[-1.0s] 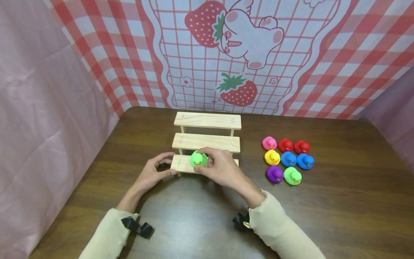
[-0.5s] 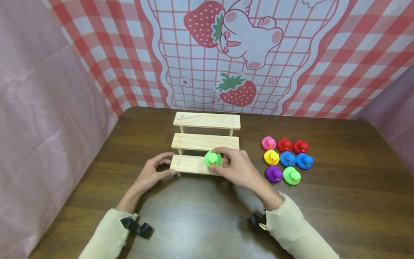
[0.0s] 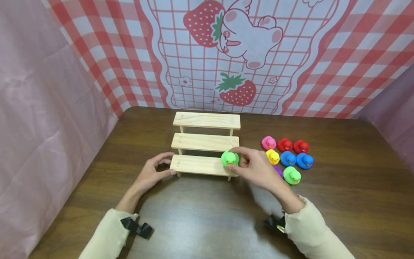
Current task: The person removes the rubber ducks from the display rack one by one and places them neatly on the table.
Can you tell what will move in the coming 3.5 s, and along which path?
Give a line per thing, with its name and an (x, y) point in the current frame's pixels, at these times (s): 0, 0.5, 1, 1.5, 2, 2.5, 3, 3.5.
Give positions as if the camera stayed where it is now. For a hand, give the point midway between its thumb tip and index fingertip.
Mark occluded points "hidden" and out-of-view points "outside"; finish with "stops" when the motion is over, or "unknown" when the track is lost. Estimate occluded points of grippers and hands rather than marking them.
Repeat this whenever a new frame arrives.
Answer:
green rubber duck: (230, 158) (249, 157) (272, 158) (290, 160) (309, 165) (313, 171) (311, 176) (309, 175)
right hand: (234, 160) (253, 159) (276, 160) (296, 160) (313, 165) (318, 171) (315, 175) (315, 176)

